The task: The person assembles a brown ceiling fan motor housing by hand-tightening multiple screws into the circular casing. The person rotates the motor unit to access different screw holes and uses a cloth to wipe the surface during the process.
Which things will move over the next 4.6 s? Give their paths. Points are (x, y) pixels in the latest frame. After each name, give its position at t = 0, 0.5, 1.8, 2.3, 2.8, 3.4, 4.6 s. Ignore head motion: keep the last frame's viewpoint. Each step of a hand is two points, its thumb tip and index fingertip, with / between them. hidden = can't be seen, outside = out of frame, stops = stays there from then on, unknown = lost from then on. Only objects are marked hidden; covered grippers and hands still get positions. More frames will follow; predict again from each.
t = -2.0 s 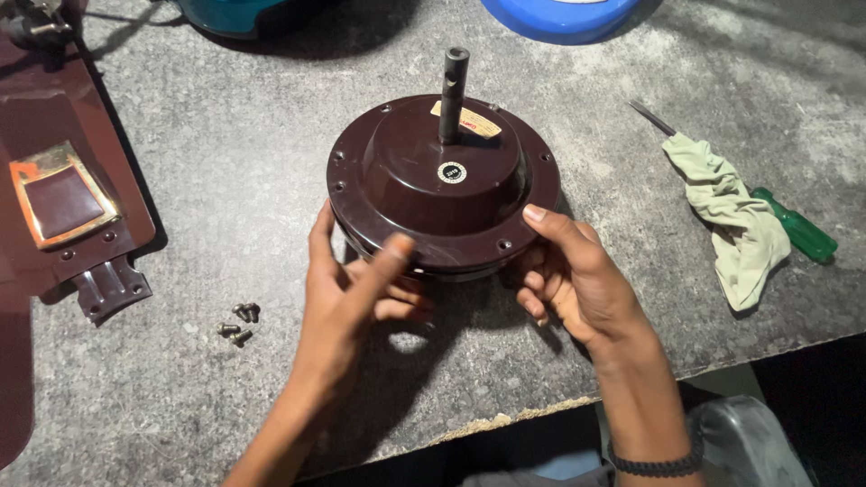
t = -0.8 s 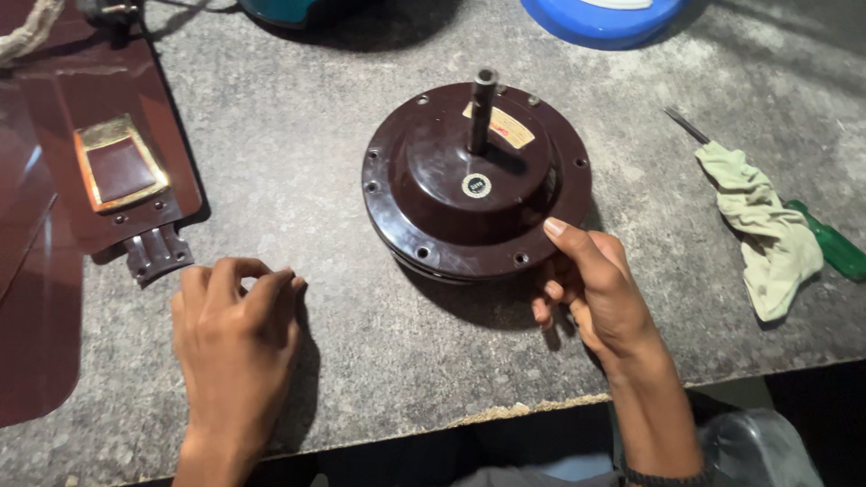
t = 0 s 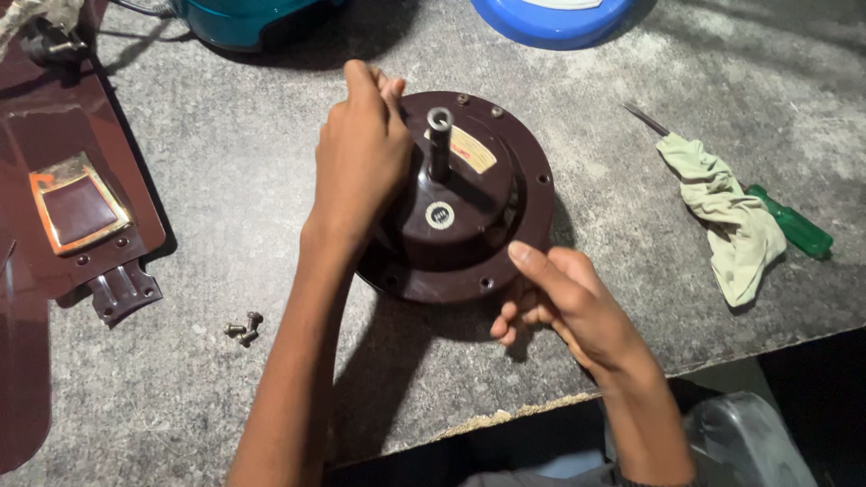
brown ceiling fan motor housing: (447, 198) (448, 201) (452, 223) (453, 211) (450, 205) (454, 206) (443, 202)
left hand: (398, 80)/(381, 93) (435, 73)/(411, 76) (435, 122)/(421, 96) (494, 121)/(429, 61) (481, 117)/(431, 107) (405, 130)/(345, 98) (470, 301)/(443, 272)
right hand: (518, 254)/(501, 294) (511, 286)/(517, 321) (436, 104)/(442, 95) (543, 83)/(550, 72) (541, 321)/(525, 284) (541, 339)/(522, 288) (541, 336)/(520, 286)

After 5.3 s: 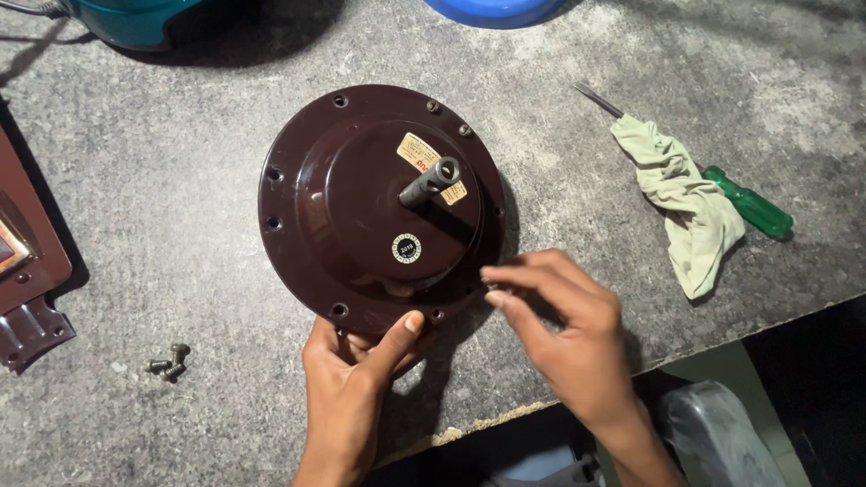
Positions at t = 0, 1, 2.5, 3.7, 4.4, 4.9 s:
small metal screw: (487, 284) (462, 283) (484, 276) (464, 287) (470, 290) (471, 291)
right hand: (497, 301)/(491, 272) (508, 303)/(467, 281) (488, 288)/(489, 264) (469, 304)/(465, 283) (471, 306)/(495, 304) (460, 304)/(489, 299)

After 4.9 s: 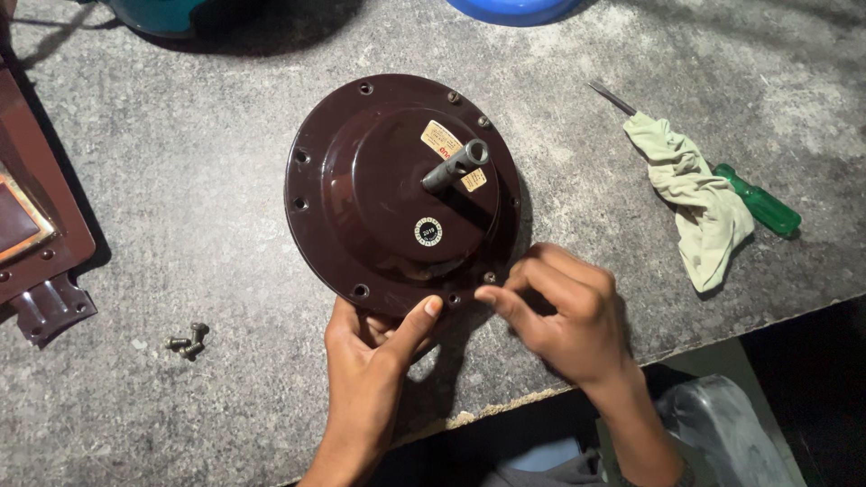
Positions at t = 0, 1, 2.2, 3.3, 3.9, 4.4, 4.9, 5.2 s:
small metal screw: (490, 277) (490, 277) (490, 277) (490, 277) (488, 275) (495, 276) (492, 258) (470, 227)
left hand: (429, 302)/(404, 273) (432, 302)/(407, 279) (430, 303)/(405, 272) (433, 305)/(405, 276) (433, 306)/(408, 279) (441, 310)/(406, 283) (428, 298)/(401, 270) (397, 276)/(385, 258)
right hand: (479, 291)/(507, 287) (529, 275)/(523, 289) (535, 300)/(524, 310) (536, 300)/(522, 318) (484, 288)/(493, 284) (523, 280)/(504, 274) (544, 279)/(524, 271) (525, 291)/(518, 240)

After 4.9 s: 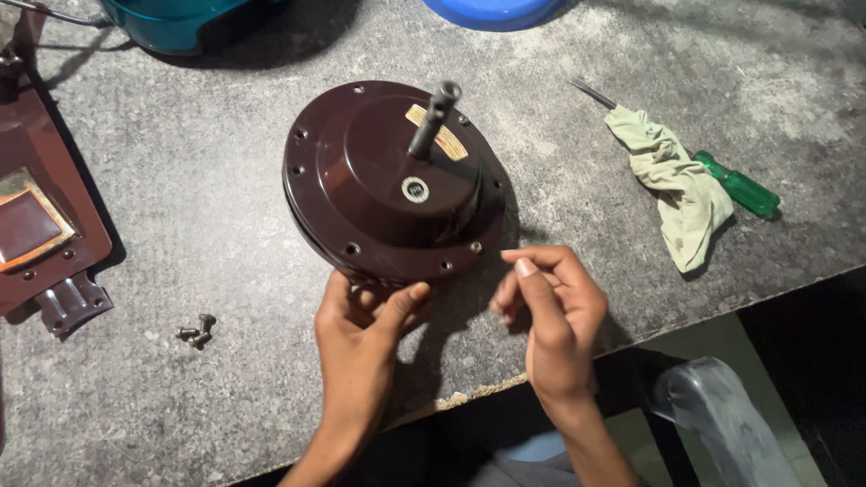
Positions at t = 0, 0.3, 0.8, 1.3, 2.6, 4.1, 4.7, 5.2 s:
small metal screw: (476, 248) (455, 220) (450, 223) (458, 217) (458, 217) hidden (385, 304) (346, 279)
left hand: (418, 285)/(395, 261) (389, 264)/(379, 250) (382, 272)/(376, 251) (387, 265)/(250, 218) (368, 265)/(352, 247) (404, 316)/(327, 212) (403, 325)/(257, 192) (356, 290)/(262, 178)
right hand: (523, 264)/(506, 258) (505, 274)/(498, 229) (492, 281)/(492, 233) (494, 277)/(493, 227) (495, 278)/(497, 221) (503, 266)/(511, 220) (500, 262)/(513, 207) (498, 260)/(517, 202)

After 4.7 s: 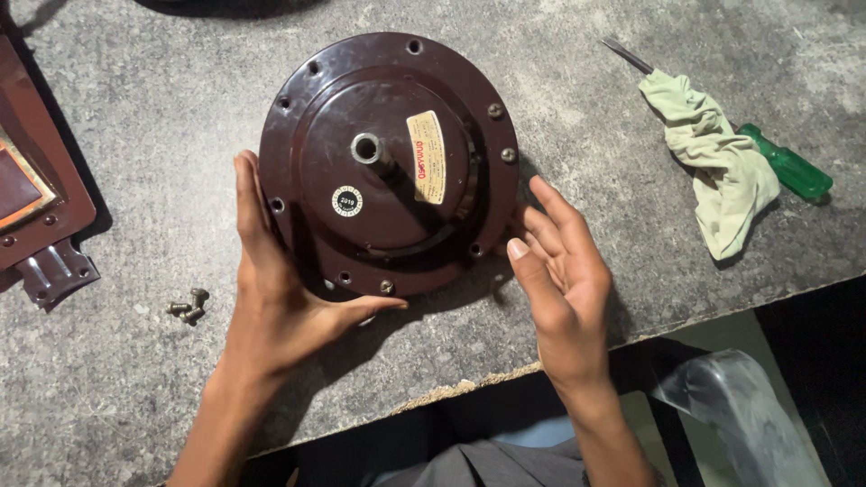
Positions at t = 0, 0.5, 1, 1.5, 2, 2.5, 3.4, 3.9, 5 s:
brown ceiling fan motor housing: (388, 165) (394, 157) (394, 155) (396, 154) (391, 149) (392, 148) (379, 137) (392, 139) (387, 143)
small metal screw: (387, 287) (343, 258) (314, 228) (300, 220) (271, 164) (271, 148) (269, 116) (284, 109) (331, 40)
left hand: (407, 310)/(234, 160) (354, 272)/(243, 142) (393, 307)/(293, 152) (355, 246)/(274, 144) (283, 203)/(230, 134) (285, 190)/(257, 152) (262, 169)/(313, 244) (275, 163)/(314, 239) (245, 168)/(286, 138)
right hand: (517, 244)/(535, 180) (515, 241)/(540, 175) (514, 245)/(546, 173) (521, 242)/(550, 173) (536, 191)/(519, 159) (490, 184)/(476, 191) (487, 179)/(466, 216) (522, 76)/(490, 88) (466, 218)/(453, 169)

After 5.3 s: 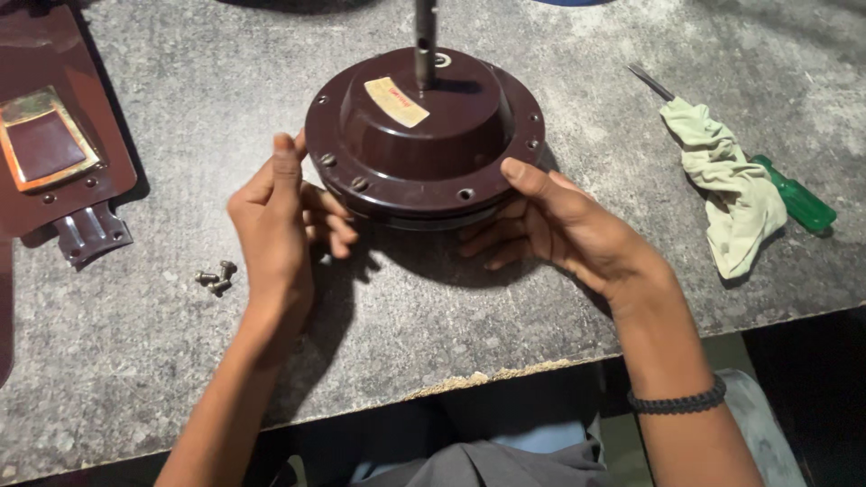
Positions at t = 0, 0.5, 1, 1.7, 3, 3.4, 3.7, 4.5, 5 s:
brown ceiling fan motor housing: (425, 135) (425, 131) (416, 137) (416, 133) (422, 139) (409, 143) (408, 145) (399, 127) (411, 142)
small metal screw: hidden hidden hidden hidden hidden (470, 69) (480, 65) (446, 27) (446, 45)
left hand: (282, 142)/(323, 131) (369, 179)/(342, 123) (290, 148)/(338, 163) (351, 161)/(329, 111) (350, 168)/(297, 103) (338, 181)/(297, 129) (338, 187)/(294, 126) (364, 197)/(321, 181) (311, 61)/(327, 131)
right hand: (510, 172)/(473, 182) (551, 139)/(474, 172) (529, 159)/(491, 163) (517, 132)/(503, 171) (500, 30)/(498, 84) (490, 34)/(508, 94) (500, 37)/(503, 115) (492, 48)/(471, 124) (496, 77)/(469, 124)

